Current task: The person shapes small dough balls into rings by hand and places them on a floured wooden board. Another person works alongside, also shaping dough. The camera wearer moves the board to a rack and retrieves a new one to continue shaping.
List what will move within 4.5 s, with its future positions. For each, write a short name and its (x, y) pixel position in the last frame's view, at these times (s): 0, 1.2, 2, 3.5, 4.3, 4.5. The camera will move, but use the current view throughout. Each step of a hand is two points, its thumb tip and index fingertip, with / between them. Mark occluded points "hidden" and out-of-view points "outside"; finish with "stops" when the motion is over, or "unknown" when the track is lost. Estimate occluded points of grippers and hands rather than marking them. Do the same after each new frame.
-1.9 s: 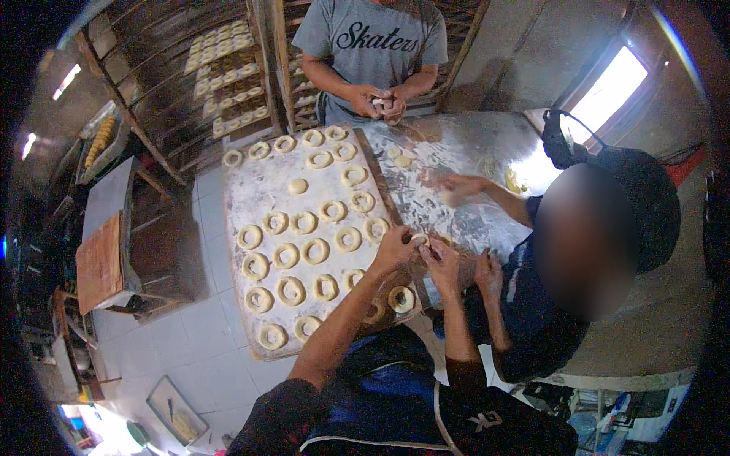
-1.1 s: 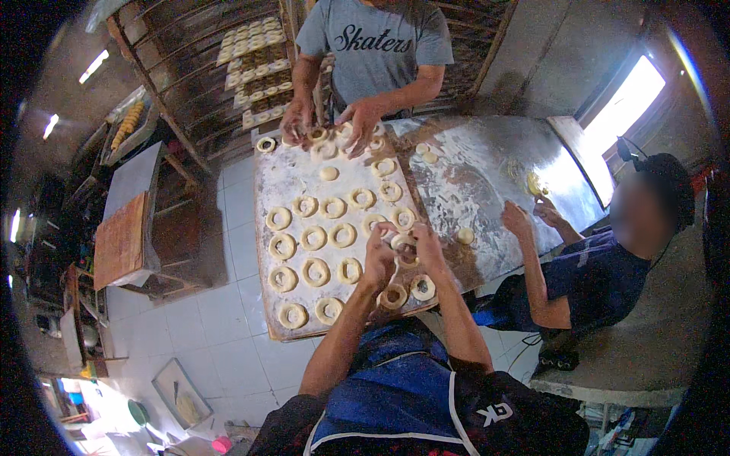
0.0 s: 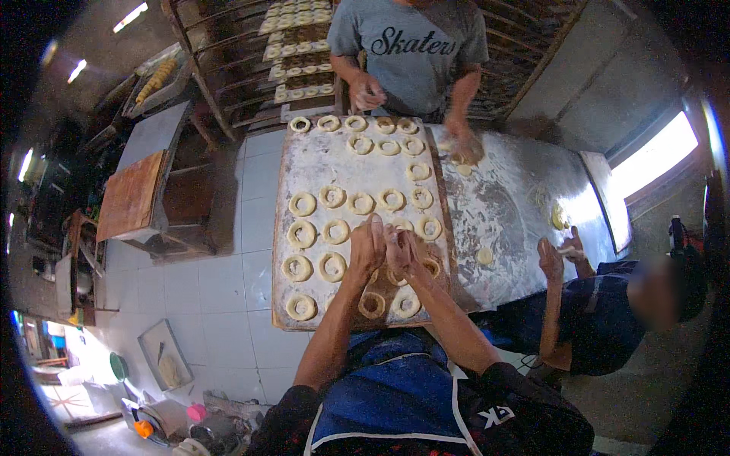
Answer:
dough piece shaped into a ring: (388, 231) (298, 177) stops
dough piece shaped into a ring: (484, 256) (435, 230) (427, 250) (353, 264) (343, 210) (331, 196)
left hand: (375, 219)/(375, 231) (291, 171)/(284, 173) (428, 250)/(428, 245) (341, 247)/(342, 260) (329, 198)/(335, 215) (315, 178)/(322, 194)
right hand: (383, 225)/(386, 236) (429, 237)/(435, 220) (431, 259)/(438, 246) (351, 252)/(352, 266) (343, 202)/(346, 219) (335, 190)/(340, 196)

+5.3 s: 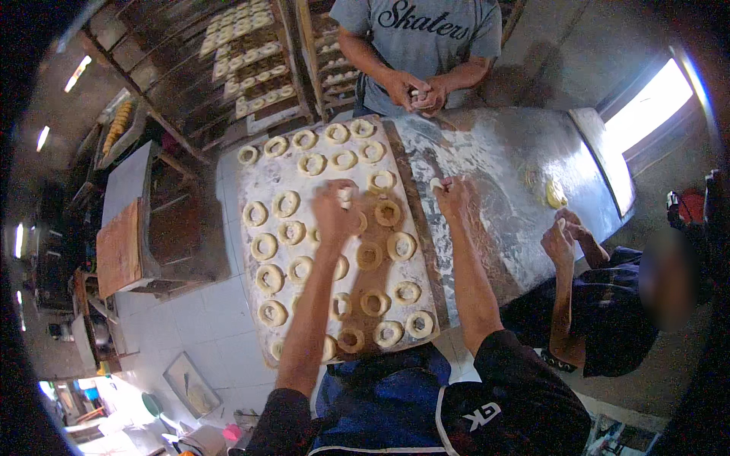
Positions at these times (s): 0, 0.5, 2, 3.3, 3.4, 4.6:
dough piece shaped into a ring: (437, 184) (378, 266) (315, 339) (225, 196) (223, 202) (223, 202)
left hand: (353, 193)/(347, 186) (384, 254)/(385, 247) (311, 278)/(327, 288) (245, 177)/(241, 184) (245, 179)/(241, 184) (243, 326)/(246, 325)
right hand: (437, 188)/(445, 182) (392, 256)/(394, 235) (345, 284)/(344, 293) (265, 204)/(286, 176) (269, 215)/(284, 188) (320, 394)/(324, 387)

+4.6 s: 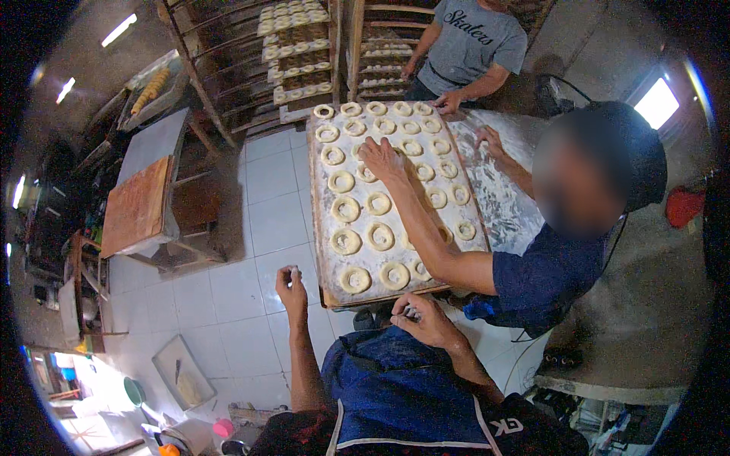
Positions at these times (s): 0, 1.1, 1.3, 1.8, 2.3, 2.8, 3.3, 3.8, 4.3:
dough piece shaped into a ring: hidden hidden (366, 299) (375, 288) (458, 259) (491, 258) (478, 235) (444, 245) (423, 263)
round dough disc: hidden hidden (345, 293) (388, 269) (429, 245) (467, 198) (470, 205) stops
left hand: (295, 268)/(297, 269) (307, 301)/(309, 302) (336, 314)/(333, 312) (354, 294)/(349, 286) (430, 246)/(425, 234) (473, 201)/(467, 190) (457, 234)/(449, 224) (437, 246)/(435, 239) (414, 267)/(410, 250)
right hand: (395, 321)/(398, 312) (450, 313)/(451, 308) (449, 311)/(450, 303) (376, 300)/(370, 286) (451, 266)/(456, 252) (490, 261)/(492, 251) (476, 235)/(484, 234) (440, 253)/(453, 235) (431, 244)/(418, 249)

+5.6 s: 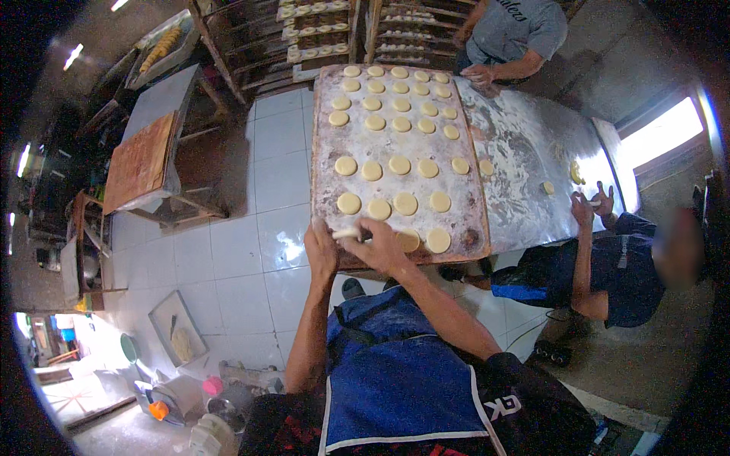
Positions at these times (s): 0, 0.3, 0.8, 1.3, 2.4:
dough piece shaped into a ring: (349, 203) (345, 203) (350, 210) (368, 210) (371, 221)
left hand: (319, 220)/(329, 227) (327, 228)/(321, 226) (344, 212)/(344, 210) (364, 211)/(351, 198) (356, 206)/(364, 212)
right hand: (349, 243)/(358, 236) (353, 206)/(353, 190) (354, 215)/(358, 200) (369, 216)/(362, 193) (376, 213)/(369, 217)

